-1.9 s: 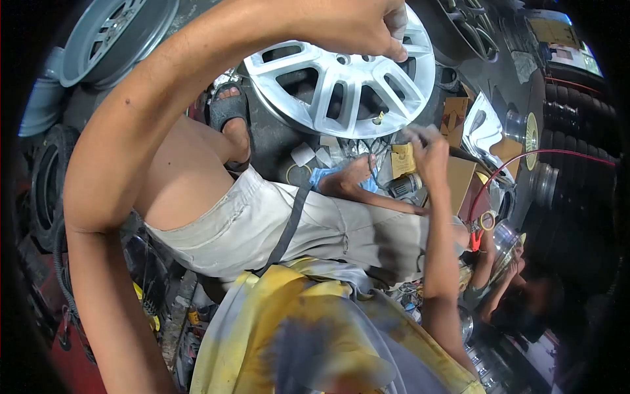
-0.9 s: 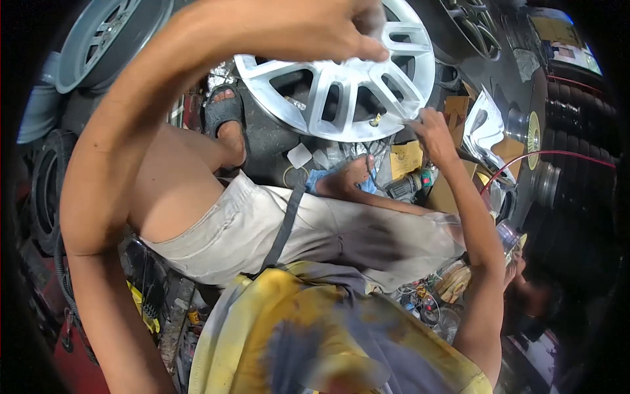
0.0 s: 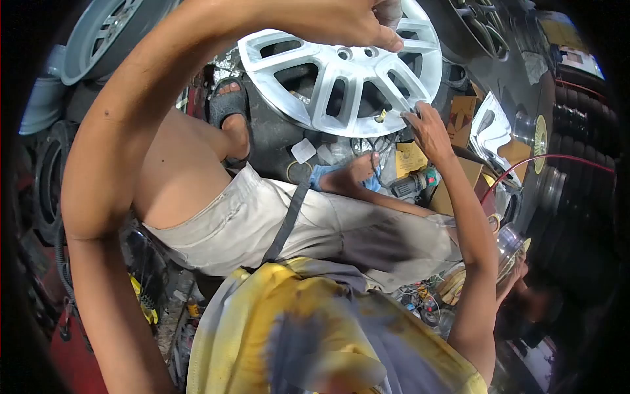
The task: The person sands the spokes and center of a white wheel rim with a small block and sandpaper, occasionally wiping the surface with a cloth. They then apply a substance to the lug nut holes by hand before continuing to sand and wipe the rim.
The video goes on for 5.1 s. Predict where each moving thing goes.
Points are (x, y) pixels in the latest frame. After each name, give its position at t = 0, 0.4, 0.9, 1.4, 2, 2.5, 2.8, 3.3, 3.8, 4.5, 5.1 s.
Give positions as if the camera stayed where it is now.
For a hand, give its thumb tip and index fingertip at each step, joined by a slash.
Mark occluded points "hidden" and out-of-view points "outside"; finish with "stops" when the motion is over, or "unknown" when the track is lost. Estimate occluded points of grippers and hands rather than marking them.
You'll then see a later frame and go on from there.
small folded piece of sandpaper: (409, 113) (408, 112) (401, 108) (363, 139) (318, 103) (317, 112) (295, 96) (260, 72) (254, 72) (278, 75) (250, 57)
left hand: (409, 38)/(369, 32) (418, 51)/(380, 40) (404, 54)/(370, 45) (304, 0)/outside (284, 7)/(267, 2) outside unknown
right hand: (418, 130)/(406, 113) (414, 126)/(403, 114) (408, 123)/(398, 110) (358, 140)/(356, 129) (308, 115)/(311, 115) (312, 118)/(316, 116) unknown

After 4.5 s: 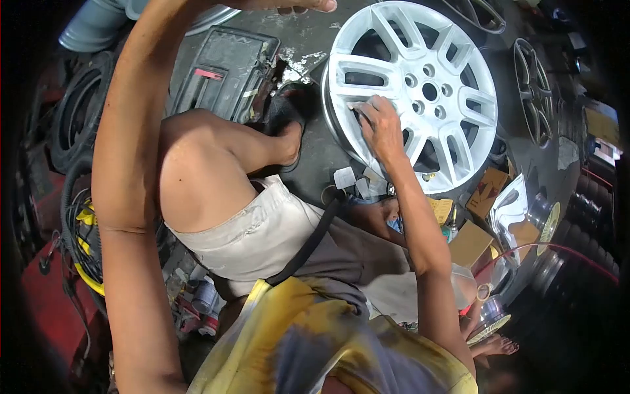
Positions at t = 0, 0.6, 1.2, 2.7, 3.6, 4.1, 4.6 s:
small folded piece of sandpaper: (355, 105) (337, 79) (433, 140) (456, 154) (421, 183) (418, 178) (411, 180)
left hand: (334, 6)/(311, 1) (357, 20)/(346, 9) (358, 57)/(349, 48) (393, 64)/(393, 47) (424, 57)/(416, 39) (421, 58)/(412, 42) (421, 57)/(412, 42)
right hand: (364, 120)/(361, 107) (324, 101)/(323, 90) (430, 148)/(432, 139) (454, 155)/(456, 158) (417, 185)/(417, 181) (413, 182)/(413, 181) (409, 193)/(408, 177)

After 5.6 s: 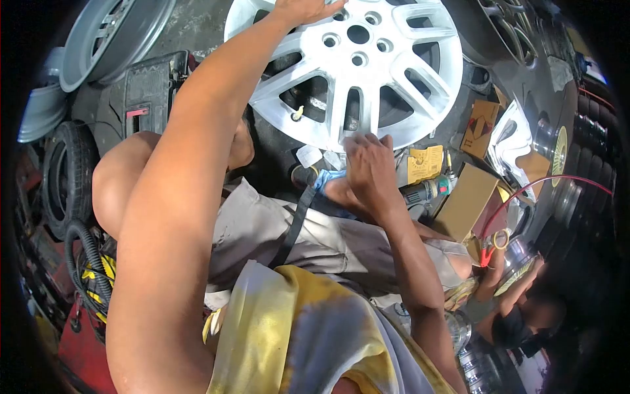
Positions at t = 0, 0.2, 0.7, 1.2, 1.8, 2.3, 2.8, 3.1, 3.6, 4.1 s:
small folded piece of sandpaper: (350, 140) (354, 131) (382, 151) (384, 128) (395, 150) (378, 158) (389, 166) (388, 155) (401, 150) (390, 125)
right hand: (349, 157)/(347, 153) (346, 147)/(345, 138) (386, 164)/(384, 154) (380, 139)/(379, 139) (393, 157)/(398, 147) (375, 162)/(375, 152) (377, 183)/(384, 167) (387, 157)/(391, 150) (394, 148)/(397, 150) (389, 127)/(390, 133)

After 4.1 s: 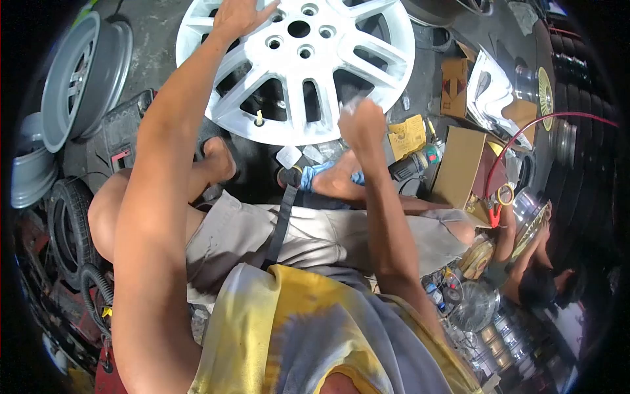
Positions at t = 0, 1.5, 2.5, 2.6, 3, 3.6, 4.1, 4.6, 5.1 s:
small folded piece of sandpaper: (352, 105) (445, 187) (463, 189) (463, 186) (465, 187) (478, 185) (474, 186) (478, 212) (478, 214)
left hand: (274, 4)/outside (421, 189)/(422, 180) (460, 183)/(453, 175) (457, 186)/(454, 175) (463, 185)/(456, 175) (476, 187)/(462, 181) (471, 188)/(461, 186) (488, 209)/(461, 200) (473, 222)/(472, 202)
right hand: (351, 108)/(354, 113) (441, 191)/(434, 180) (472, 196)/(467, 192) (469, 190)/(463, 190) (477, 198)/(470, 197) (482, 207)/(481, 199) (464, 202)/(478, 188) (483, 214)/(482, 208) (464, 216)/(466, 206)

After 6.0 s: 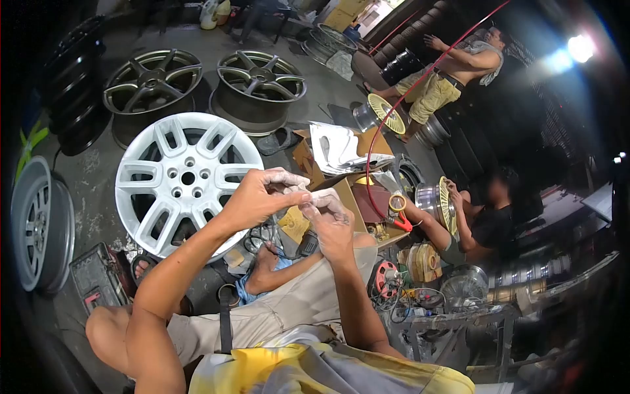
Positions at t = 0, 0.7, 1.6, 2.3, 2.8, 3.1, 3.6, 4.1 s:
small folded piece of sandpaper: (310, 196) (262, 178) (236, 193) (225, 245) (212, 243) (204, 250) (204, 259) (190, 261)
left hand: (305, 196)/(306, 188) (248, 171)/(247, 171) (152, 181)/(146, 199) (161, 167)/(154, 175) (159, 170)/(152, 170) stops
right hand: (302, 207)/(305, 208) (266, 184)/(269, 186) (234, 195)/(239, 189) (229, 255)/(222, 249) (215, 249)/(215, 246) (199, 255)/(202, 252) (211, 267)/(203, 259) (201, 268)/(187, 261)

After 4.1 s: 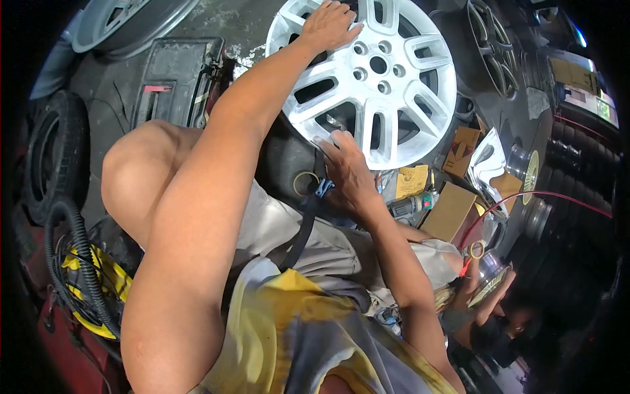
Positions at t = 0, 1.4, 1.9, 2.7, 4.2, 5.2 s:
small folded piece of sandpaper: (323, 142) (379, 152) (379, 156) (371, 160) (400, 164) (390, 108)
right hand: (327, 158)/(318, 139) (382, 158)/(381, 158) (377, 161)/(378, 157) (370, 180)/(369, 155) (396, 179)/(404, 164) (395, 123)/(393, 109)

